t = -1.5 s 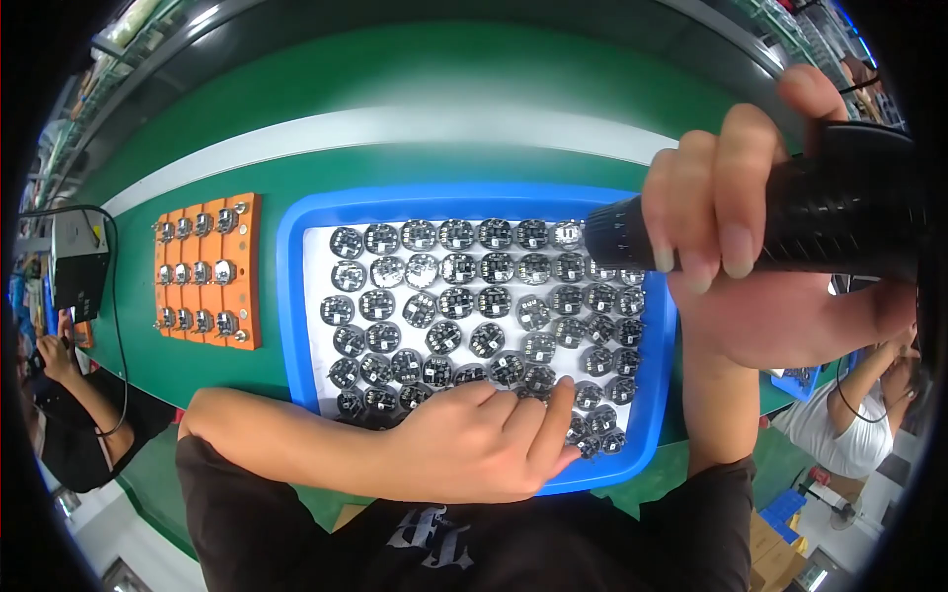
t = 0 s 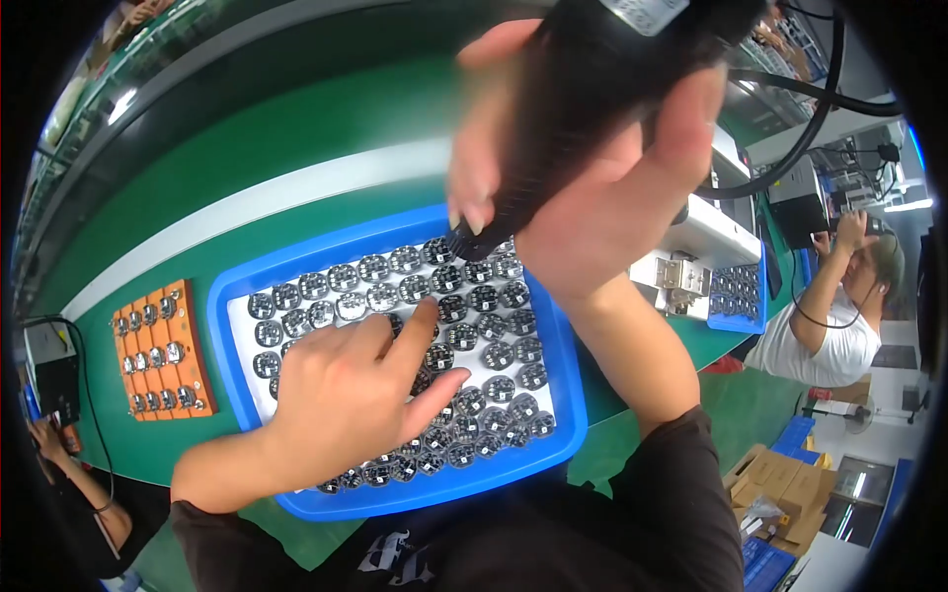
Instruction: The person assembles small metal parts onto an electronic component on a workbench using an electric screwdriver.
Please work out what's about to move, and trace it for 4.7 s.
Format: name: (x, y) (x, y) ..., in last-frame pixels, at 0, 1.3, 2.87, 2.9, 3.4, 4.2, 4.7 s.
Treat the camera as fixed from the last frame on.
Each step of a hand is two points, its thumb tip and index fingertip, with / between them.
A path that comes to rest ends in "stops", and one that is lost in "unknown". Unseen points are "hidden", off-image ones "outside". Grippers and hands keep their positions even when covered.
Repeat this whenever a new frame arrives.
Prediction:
black electric screwdriver: (585, 96) (701, 159) (746, 219) (773, 247) (823, 274) (838, 313) (664, 194)
left hand: (451, 378)/(424, 311) (499, 380)/(488, 282) (508, 355)/(493, 273) (505, 353)/(489, 271) (498, 351)/(497, 268) (505, 354)/(496, 273) (503, 358)/(488, 284)
right hand: (766, 82)/(495, 22) (779, 203)/(616, 115) (798, 274)/(675, 157) (828, 285)/(720, 162) (867, 296)/(798, 221) (878, 370)/(817, 226) (756, 262)/(565, 145)

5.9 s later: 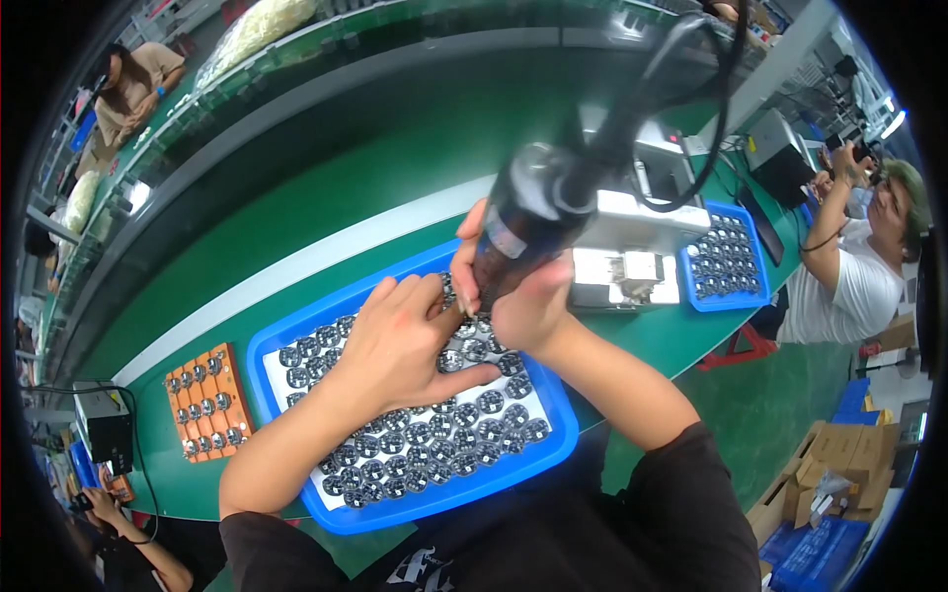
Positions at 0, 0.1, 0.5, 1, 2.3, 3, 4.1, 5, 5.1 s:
black electric screwdriver: (521, 225) (514, 234) (789, 235) (738, 212) (456, 209) (626, 226) (509, 201) (478, 214) (476, 215)
left hand: (489, 375)/(459, 319) (488, 375)/(454, 316) (475, 366)/(458, 304) (444, 370)/(418, 338) (455, 388)/(432, 322) (452, 381)/(434, 317) (446, 367)/(434, 318) (447, 371)/(429, 327) (447, 371)/(428, 326)
right hand: (571, 285)/(463, 225) (563, 287)/(453, 222) (858, 277)/(717, 168) (803, 219)/(685, 185) (509, 250)/(414, 208) (707, 266)/(524, 172) (615, 234)/(434, 188) (530, 247)/(413, 215) (533, 249)/(413, 215)

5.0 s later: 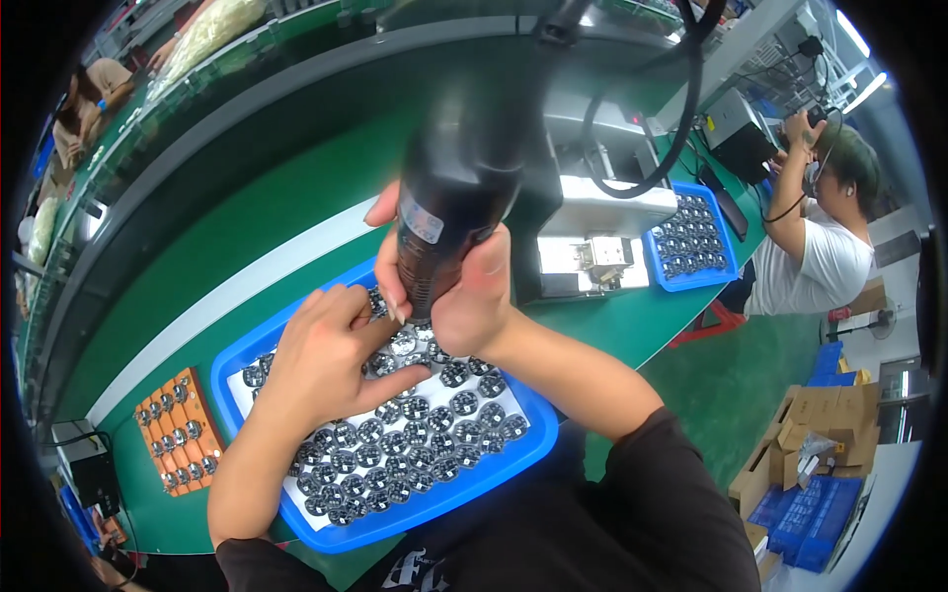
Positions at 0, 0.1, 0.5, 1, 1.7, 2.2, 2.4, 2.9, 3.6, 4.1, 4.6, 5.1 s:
black electric screwdriver: (444, 207) (442, 209) (374, 241) (506, 211) (723, 185) (476, 176) (398, 191) (381, 194) (648, 217) (586, 245) (535, 242) (531, 246)
small round electronic component: hidden hidden hidden hidden hidden hidden hidden hidden hidden (387, 288) (466, 304) (458, 318)
left hand: (420, 375)/(397, 329) (420, 374)/(396, 329) (411, 381)/(374, 340) (414, 377)/(390, 319) (392, 370)/(367, 337) (407, 381)/(378, 334) (415, 382)/(368, 347) (415, 377)/(368, 342) (396, 315)/(392, 295) (403, 295)/(399, 284) (440, 309)/(460, 307) (413, 342)/(425, 309)
right hand: (508, 243)/(373, 213) (511, 244)/(373, 213) (416, 299)/(364, 244) (589, 269)/(431, 170) (785, 188)/(679, 146) (588, 195)/(372, 157) (467, 175)/(340, 181) (424, 187)/(332, 189) (749, 221)/(562, 185) (649, 231)/(511, 226) (489, 311)/(481, 239) (483, 319)/(475, 255)

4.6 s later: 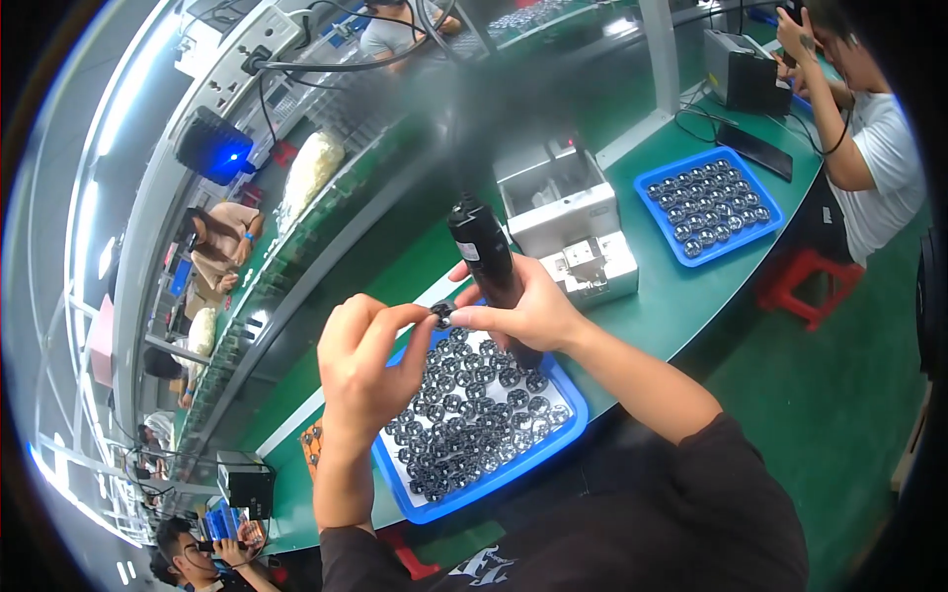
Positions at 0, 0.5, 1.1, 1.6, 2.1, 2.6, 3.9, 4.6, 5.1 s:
black electric screwdriver: (490, 269) (491, 272) (512, 282) (561, 273) (532, 293) (687, 225) (502, 229) (407, 283) (398, 293)
small round electronic component: (441, 312) (449, 323) (465, 335) (507, 317) (477, 324) (464, 335) hidden (459, 353) (459, 353)
left hand: (421, 316)/(418, 310) (424, 338)/(421, 318) (402, 231)/(402, 229) (460, 246)/(471, 231) (457, 324)/(461, 321) (467, 330)/(466, 326) (461, 377)/(457, 356) (463, 383)/(458, 360) (463, 385)/(457, 362)
right hand: (461, 315)/(461, 278) (461, 321)/(461, 287) (479, 334)/(479, 294) (518, 315)/(524, 274) (495, 321)/(506, 296) (739, 197)/(636, 189) (573, 192)/(447, 196) (405, 290)/(399, 276) (388, 311)/(396, 293)

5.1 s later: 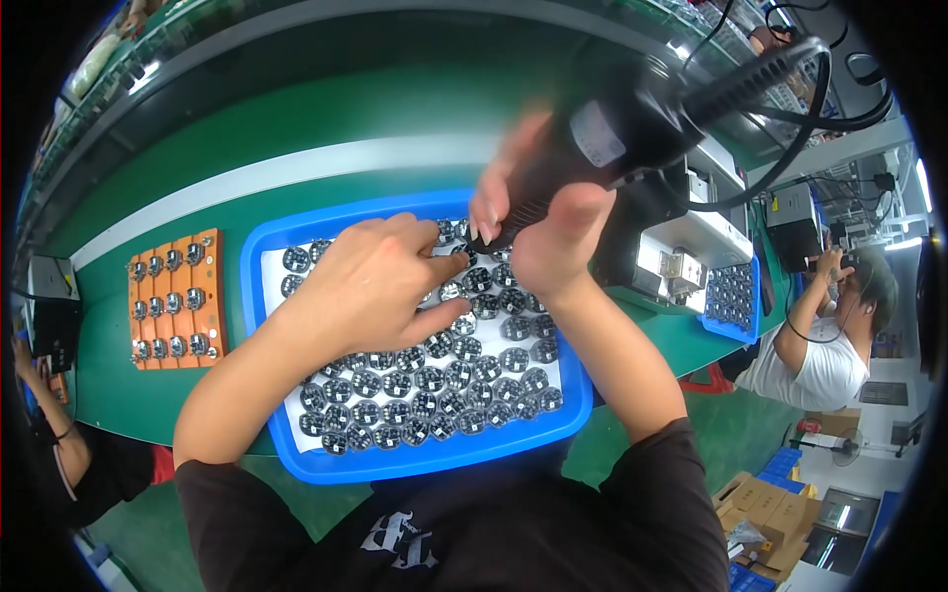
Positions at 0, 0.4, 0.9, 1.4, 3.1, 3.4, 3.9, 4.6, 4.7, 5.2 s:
black electric screwdriver: (578, 160) (599, 178) (838, 268) (799, 274) (555, 154) (556, 169) (828, 254) (787, 261) (711, 209) (534, 149)
left hand: (455, 307)/(457, 266) (450, 305)/(464, 263) (433, 297)/(462, 258) (439, 284)/(464, 257) (442, 294)/(450, 271) (439, 297)/(450, 274) (423, 285)/(445, 269) (416, 310)/(430, 276) (422, 317)/(432, 275) (428, 316)/(428, 278)
right hand: (612, 204)/(503, 132) (680, 203)/(541, 121) (884, 311)/(821, 211) (856, 314)/(776, 207) (636, 209)/(470, 157) (635, 210)/(471, 151) (875, 285)/(797, 201) (845, 299)/(730, 184) (816, 263)/(603, 127) (622, 154)/(462, 125)

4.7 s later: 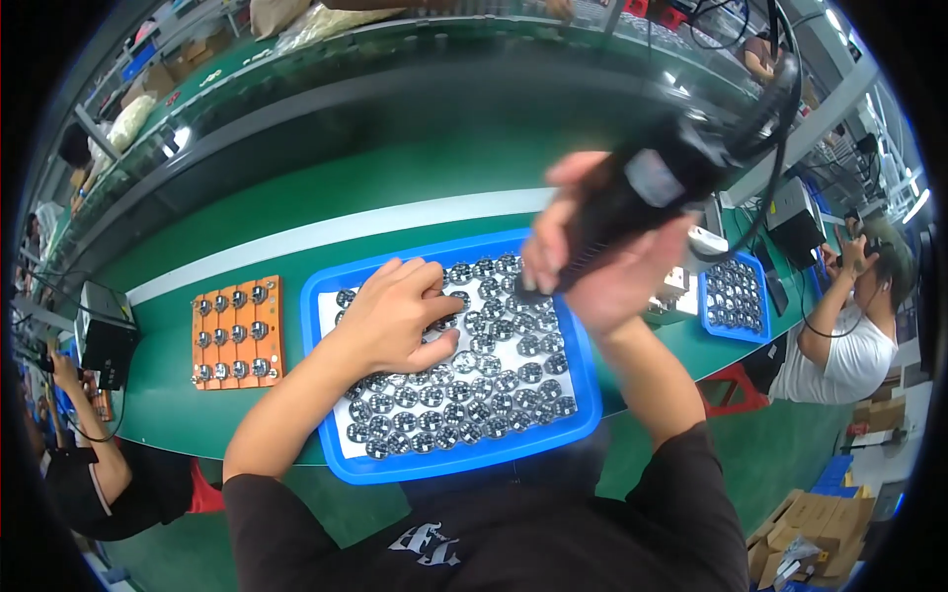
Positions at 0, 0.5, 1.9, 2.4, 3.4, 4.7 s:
black electric screwdriver: (622, 207) (507, 196) (776, 241) (742, 227) (516, 198) (775, 245)
right hand: (718, 219)/(544, 172) (554, 187)/(462, 187) (829, 255)/(754, 195) (793, 222)/(719, 193) (576, 198)/(445, 204) (828, 263)/(748, 196)

